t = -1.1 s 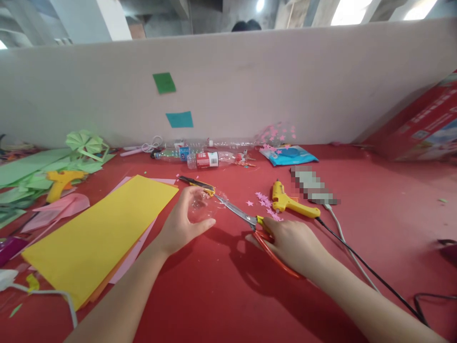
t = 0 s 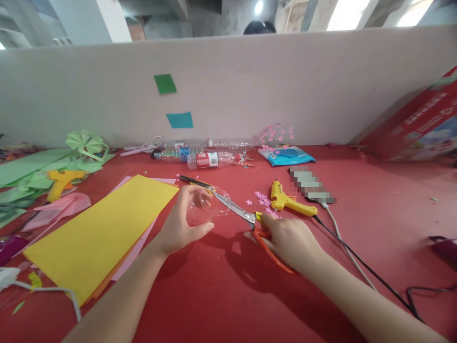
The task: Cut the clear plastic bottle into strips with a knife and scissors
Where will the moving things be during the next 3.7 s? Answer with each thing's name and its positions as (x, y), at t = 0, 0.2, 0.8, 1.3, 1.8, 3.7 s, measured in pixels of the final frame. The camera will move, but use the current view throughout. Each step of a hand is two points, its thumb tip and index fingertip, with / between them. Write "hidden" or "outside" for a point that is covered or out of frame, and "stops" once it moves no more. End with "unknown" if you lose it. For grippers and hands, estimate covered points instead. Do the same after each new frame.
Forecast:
scissors with red and yellow handles: (254, 221) (254, 220) (254, 220) (252, 221) (259, 213) (308, 179)
clear plastic bottle top with red cap: (201, 210) (203, 212) (199, 208) (193, 202) (194, 199) (261, 199)
left hand: (213, 223)/(206, 196) (215, 226)/(207, 195) (209, 223)/(204, 198) (184, 193)/(194, 185) (183, 185)/(201, 182) (245, 209)/(243, 197)
right hand: (250, 228)/(266, 234) (250, 228)/(266, 234) (256, 230)/(268, 234) (247, 230)/(268, 236) (252, 219)/(274, 228) (288, 190)/(290, 194)

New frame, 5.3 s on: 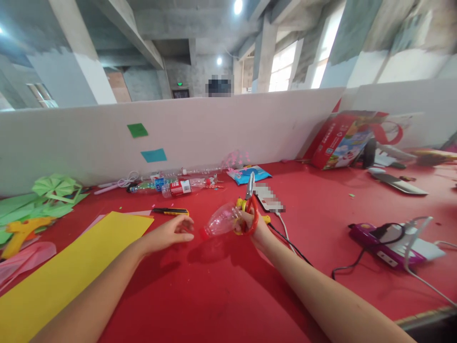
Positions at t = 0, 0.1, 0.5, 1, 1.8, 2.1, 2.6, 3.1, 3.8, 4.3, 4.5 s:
scissors with red and yellow handles: hidden (247, 200) (238, 204) (234, 211) (232, 208) (233, 207) (235, 208) (221, 221) (220, 222) (225, 217) (227, 217)
clear plastic bottle top with red cap: hidden (220, 223) (211, 226) (213, 231) (208, 199) (199, 222) (214, 224) (201, 233) (187, 225) (194, 232) (190, 230)
left hand: (194, 236)/(194, 227) (206, 239)/(204, 220) (214, 239)/(208, 220) (217, 243)/(210, 218) (216, 209)/(203, 198) (205, 234)/(195, 212) (212, 237)/(201, 213) (193, 221)/(204, 227) (180, 218)/(192, 217) (197, 240)/(193, 220) (197, 237)/(192, 218)

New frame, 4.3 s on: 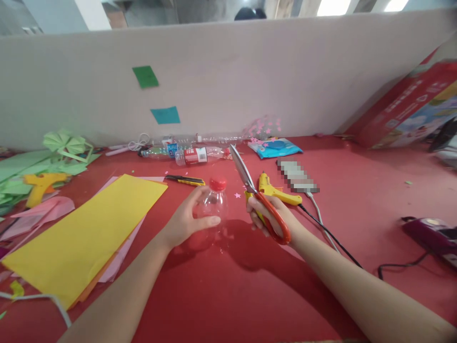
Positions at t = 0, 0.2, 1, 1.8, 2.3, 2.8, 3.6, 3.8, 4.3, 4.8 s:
scissors with red and yellow handles: (253, 191) (254, 192) (231, 209) (234, 214) (231, 210) (230, 209) (232, 205) (250, 190) (238, 218) (232, 224)
clear plastic bottle top with red cap: (214, 204) (210, 201) (199, 197) (200, 198) (199, 197) (200, 198) (194, 194) (192, 192) (178, 180) (170, 178)
left hand: (218, 214)/(213, 191) (218, 210)/(212, 188) (191, 183)/(200, 186) (192, 182)/(202, 189) (192, 182)/(203, 190) (193, 183)/(205, 191) (186, 183)/(194, 182) (181, 183)/(191, 181) (169, 178)/(178, 168) (159, 172)/(175, 168)
right hand: (246, 198)/(252, 214) (244, 202)/(252, 210) (246, 224)/(241, 216) (242, 224)/(248, 227) (240, 222)/(241, 218) (239, 220)/(238, 216) (244, 218)/(241, 201) (240, 211)/(245, 204) (238, 232)/(249, 244) (231, 250)/(239, 243)

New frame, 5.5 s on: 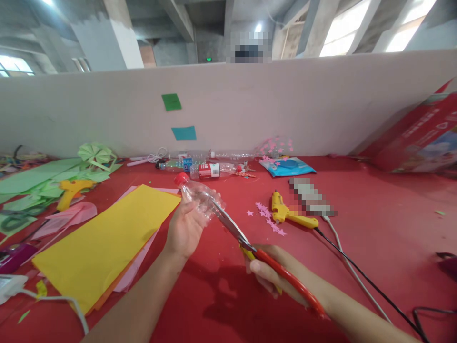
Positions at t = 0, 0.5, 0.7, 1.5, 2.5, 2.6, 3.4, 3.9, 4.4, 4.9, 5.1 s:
scissors with red and yellow handles: (248, 248) (247, 250) (247, 250) (258, 231) (248, 248) (247, 246) (246, 249) (247, 248) (246, 251) stops
left hand: (196, 199)/(201, 183) (199, 201)/(201, 183) (198, 202)/(199, 181) (215, 215)/(203, 198) (195, 200)/(201, 183) (199, 201)/(202, 184) (194, 200)/(201, 180) (200, 202)/(202, 180) (199, 202)/(199, 179) stops
right hand: (246, 264)/(263, 279) (243, 270)/(264, 279) (242, 270)/(264, 279) (256, 243)/(270, 264) (244, 267)/(263, 276) (243, 267)/(263, 276) (245, 272)/(260, 279) (244, 265)/(257, 278) (244, 276)/(262, 284) (235, 274)/(263, 286) (233, 274)/(261, 285)

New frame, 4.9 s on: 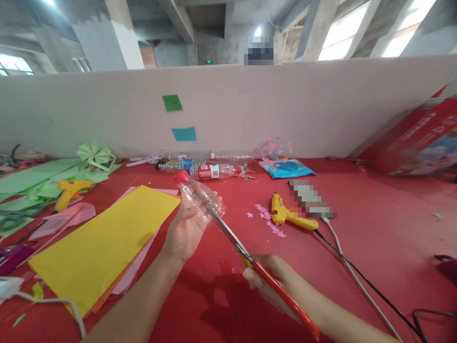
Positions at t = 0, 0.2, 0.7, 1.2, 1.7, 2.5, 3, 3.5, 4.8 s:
clear plastic bottle top with red cap: (201, 198) (200, 198) (206, 201) (209, 204) (214, 207) (218, 208) (219, 210) (217, 209) (194, 194)
left hand: (198, 204)/(198, 180) (198, 205)/(198, 180) (203, 208)/(203, 186) (209, 211)/(207, 187) (215, 215)/(211, 188) (218, 220)/(215, 194) (222, 225)/(217, 195) (222, 225)/(216, 196) (187, 187)/(195, 185)
right hand: (236, 277)/(263, 289) (233, 276)/(262, 288) (235, 271)/(260, 289) (236, 268)/(261, 288) (241, 263)/(260, 286) (238, 261)/(262, 286) (244, 258)/(263, 286) (237, 260)/(262, 289) (251, 270)/(276, 286)

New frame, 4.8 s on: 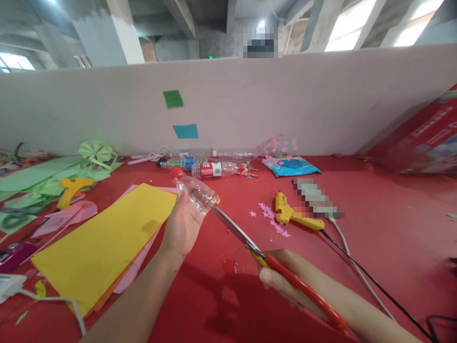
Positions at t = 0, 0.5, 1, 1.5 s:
clear plastic bottle top with red cap: (196, 192) (197, 195) (203, 197) (205, 198)
left hand: (188, 185)/(197, 184) (187, 187)/(199, 186) (195, 191)/(206, 190) (197, 193)/(206, 188)
right hand: (255, 274)/(281, 289) (251, 280)/(282, 287) (254, 274)/(273, 287) (248, 270)/(270, 288)

